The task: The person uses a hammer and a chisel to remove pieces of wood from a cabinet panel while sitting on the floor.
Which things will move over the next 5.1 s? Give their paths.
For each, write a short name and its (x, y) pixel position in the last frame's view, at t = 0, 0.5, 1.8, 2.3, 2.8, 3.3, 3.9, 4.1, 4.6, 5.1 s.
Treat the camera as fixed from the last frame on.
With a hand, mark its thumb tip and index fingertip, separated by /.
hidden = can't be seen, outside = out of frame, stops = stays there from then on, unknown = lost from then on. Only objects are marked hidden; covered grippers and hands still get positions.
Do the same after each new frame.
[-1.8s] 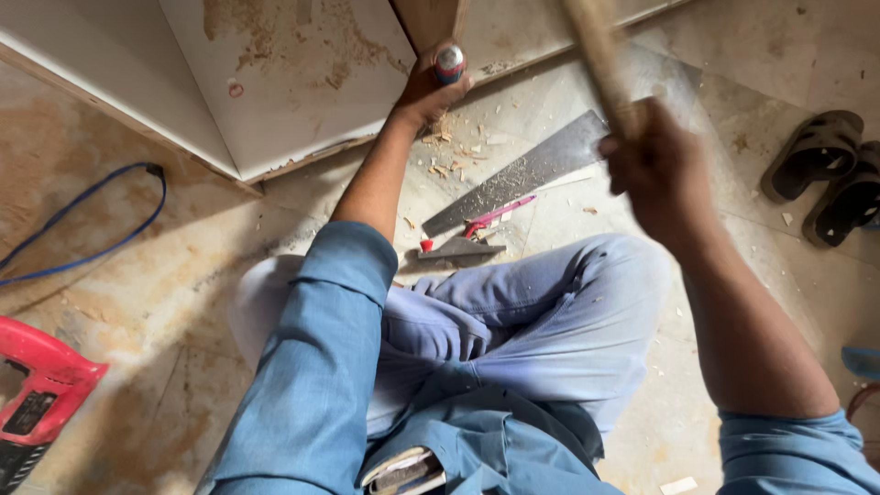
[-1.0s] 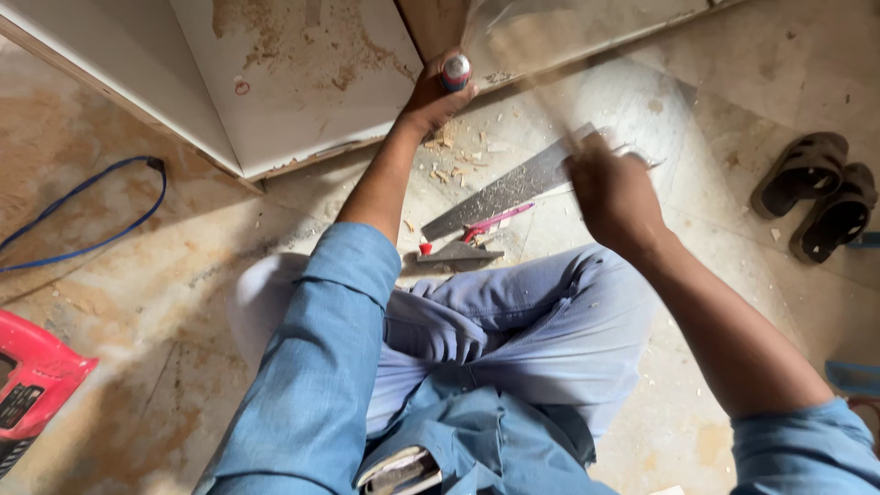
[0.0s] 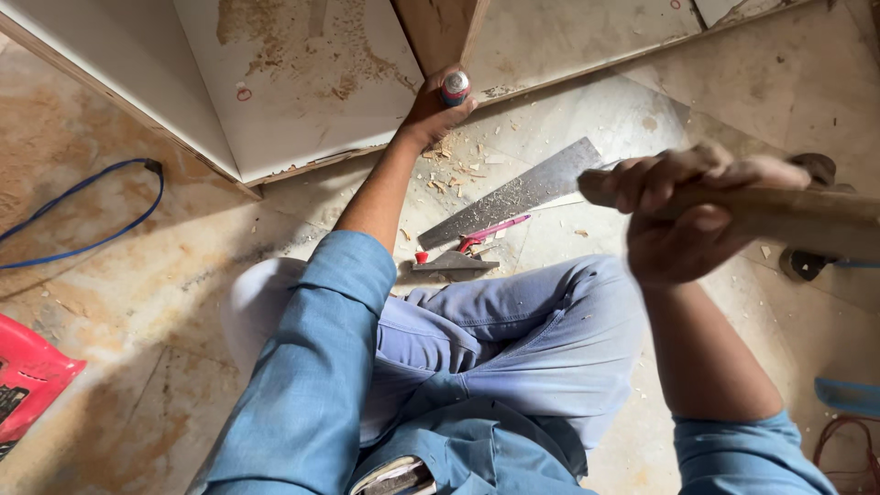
wooden-handled hammer: (777, 216) (778, 168) (648, 126) (760, 204) (746, 149) (594, 95) (561, 152) (573, 164) (576, 173) (561, 176)
chisel with red and blue handle: (454, 95) (449, 93) (451, 96) (445, 95) (445, 97) (451, 96) (455, 115) (491, 183) (447, 92) (417, 83)
left hand: (474, 101)/(462, 94) (472, 99)/(460, 90) (471, 101)/(461, 86) (469, 103)/(457, 93) (469, 104)/(456, 96) (472, 107)/(460, 98) (476, 122)/(467, 112) (493, 186)/(502, 181) (477, 105)/(456, 89) (431, 54)/(419, 48)
right hand: (637, 194)/(633, 178) (746, 153)/(705, 152) (576, 191)/(586, 184) (646, 179)/(628, 178) (649, 184)/(644, 180) (590, 177)/(594, 177) (552, 210)/(553, 213) (559, 208)/(554, 217) (556, 209)/(552, 218) (544, 212)/(543, 220)

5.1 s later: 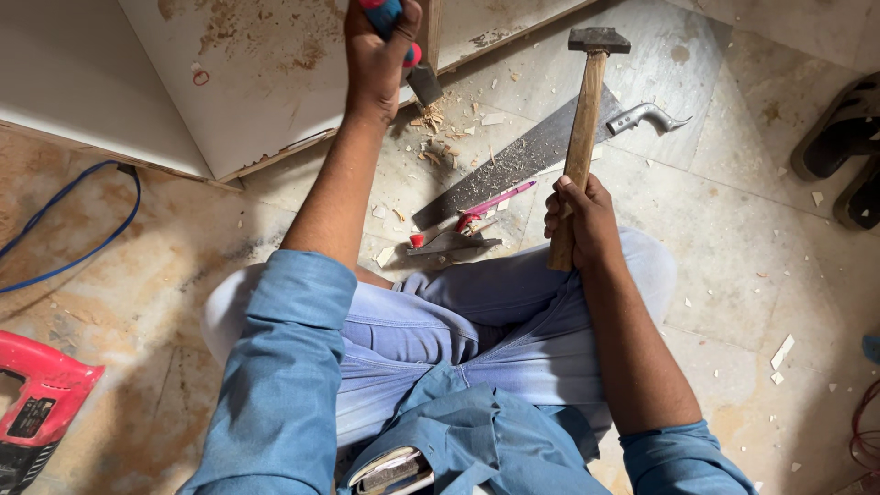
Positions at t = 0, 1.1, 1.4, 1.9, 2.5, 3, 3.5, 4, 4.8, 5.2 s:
wooden-handled hammer: (582, 135) (576, 138) (570, 137) (561, 133) (524, 71) (619, 76) (765, 94) (806, 111) (533, 56) (777, 84)
chisel with red and blue handle: (404, 48) (438, 46) (443, 45) (433, 43) (437, 33) (437, 37) (434, 36) (434, 37) (435, 29) (428, 37)
left hand: (416, 12)/(402, 5) (470, 53)/(448, 33) (476, 52)/(454, 31) (465, 47)/(443, 27) (459, 40)/(446, 27) (461, 38)/(443, 13) (456, 39)/(441, 17) stops
right hand: (563, 178)/(563, 186) (558, 180)/(560, 189) (556, 181)/(556, 190) (551, 185)/(549, 189) (554, 151)/(575, 140) (573, 119)/(585, 96) (621, 119)/(609, 97) (681, 110)/(643, 105) (564, 134)/(588, 140) (609, 116)/(610, 101)

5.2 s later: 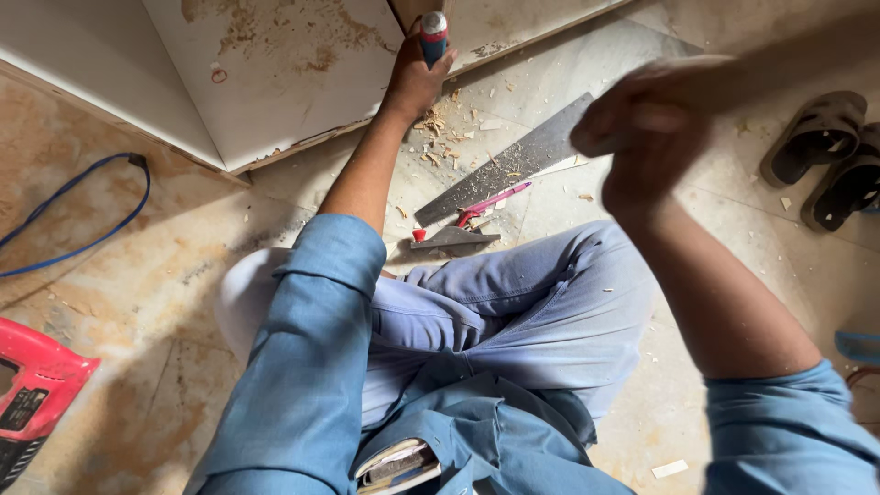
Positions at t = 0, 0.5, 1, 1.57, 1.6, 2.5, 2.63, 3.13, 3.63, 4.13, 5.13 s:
wooden-handled hammer: (756, 78) (539, 79) (610, 98) (722, 96) (763, 132) (525, 79) (565, 58) (527, 69) (525, 77) (488, 207) (767, 122)
chisel with red and blue handle: (433, 49) (432, 44) (429, 53) (440, 59) (442, 58) (433, 57) (436, 59) (429, 54) (426, 57) (425, 192) (445, 69)
left hand: (455, 52)/(441, 33) (453, 49)/(442, 41) (452, 63)/(436, 46) (461, 65)/(445, 47) (461, 64)/(445, 44) (457, 59)/(444, 37) (457, 61)/(442, 41) (453, 58)/(439, 40) (452, 60)/(438, 43) (441, 192)/(434, 185) (468, 68)/(454, 48)
right hand: (609, 108)/(609, 97) (547, 148)/(563, 145) (548, 160)/(556, 172) (615, 164)/(614, 150) (631, 165)/(625, 143) (556, 141)/(573, 146) (588, 124)/(594, 126) (556, 134)/(570, 146) (554, 139)/(572, 143) (533, 232)/(542, 241) (590, 152)/(596, 145)

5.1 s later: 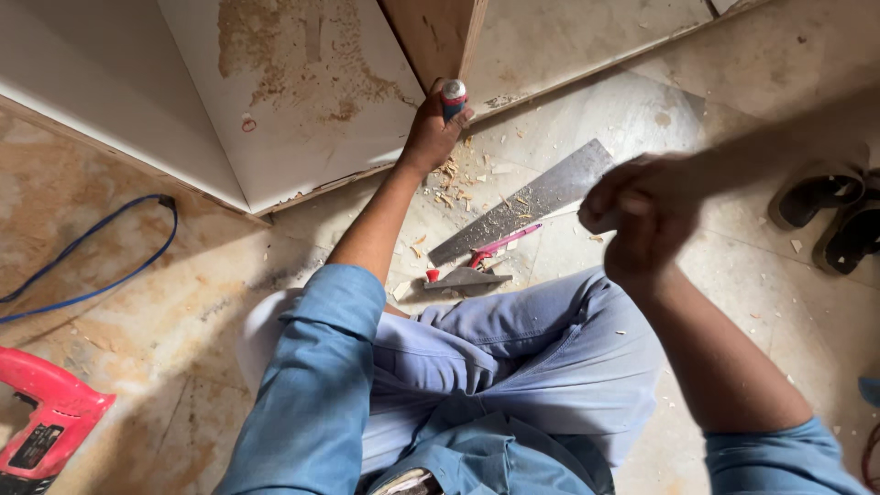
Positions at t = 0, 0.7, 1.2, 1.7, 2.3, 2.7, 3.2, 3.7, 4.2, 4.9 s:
wooden-handled hammer: (749, 158) (510, 125) (620, 115) (730, 128) (725, 130) (563, 102) (553, 114) (518, 127) (518, 129) (528, 120)
left hand: (472, 108)/(459, 90) (468, 98)/(450, 73) (467, 99)/(452, 87) stops
right hand: (587, 185)/(593, 178) (558, 176)/(570, 171) (556, 168)/(565, 168) (622, 160)/(607, 155) (604, 156)/(597, 145) (577, 162)/(585, 167) (577, 173)/(586, 182) (551, 184)/(566, 189) stops

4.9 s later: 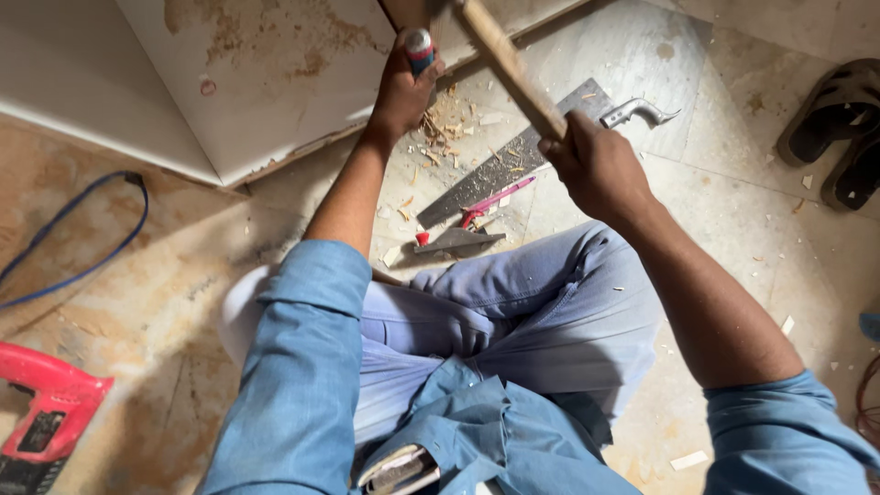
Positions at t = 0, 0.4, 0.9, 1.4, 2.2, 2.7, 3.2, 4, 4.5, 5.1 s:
wooden-handled hammer: (516, 76) (495, 97) (654, 64) (610, 67) (554, 130) (569, 141) (562, 142) (545, 143) (544, 145) (539, 132)
chisel with red and blue handle: (421, 62) (418, 63) (419, 66) (419, 62) (442, 110) (382, 39) (394, 49) (410, 45) (411, 46) (434, 50)
left hand: (445, 60)/(429, 47) (442, 62)/(427, 45) (445, 65)/(428, 50) (446, 62)/(428, 49) (458, 121)/(452, 98) (386, 33)/(373, 19) (416, 56)/(408, 42) (433, 55)/(425, 36) (432, 55)/(423, 41) (449, 59)/(443, 45)
right hand: (547, 141)/(566, 147) (535, 146)/(553, 142) (553, 136)/(562, 113) (575, 130)/(581, 113) (547, 169)/(543, 177) (554, 169)/(552, 178) (549, 171)/(547, 179) (536, 177)/(537, 185) (535, 178)/(535, 187) (539, 180)/(540, 169)

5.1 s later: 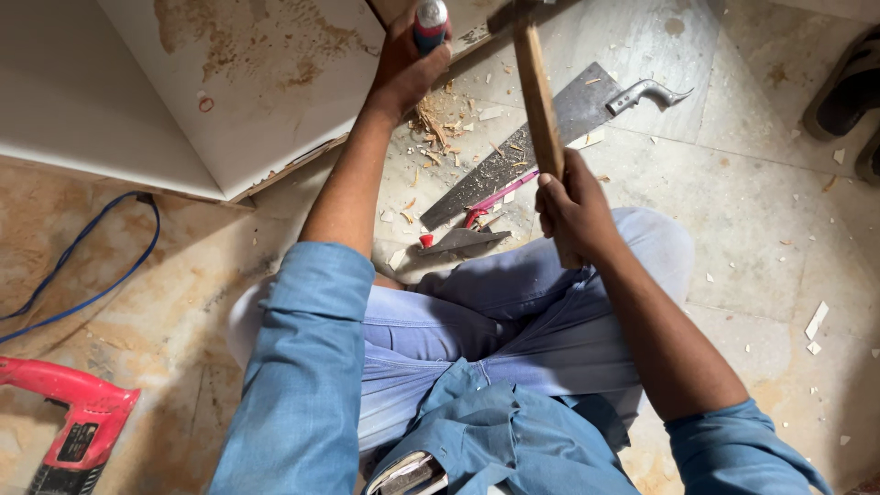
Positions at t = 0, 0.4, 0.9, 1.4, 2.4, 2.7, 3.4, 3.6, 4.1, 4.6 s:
wooden-handled hammer: (543, 121) (721, 61) (794, 75) (705, 59) (554, 51) (560, 54) (596, 91) (486, 56) (484, 87) (469, 132)
chisel with red and blue handle: (429, 40) (424, 31) (427, 28) (424, 31) (419, 34) (425, 29) (419, 34) (416, 41) (419, 39) (417, 54)
right hand: (545, 172)/(546, 160) (597, 126)/(600, 112) (668, 96)/(649, 97) (686, 88)/(667, 62) (588, 116)/(602, 119) (587, 118)/(584, 117) (529, 79)/(532, 71) (478, 99)/(487, 97) (469, 110)/(476, 113) (457, 136)/(461, 135)

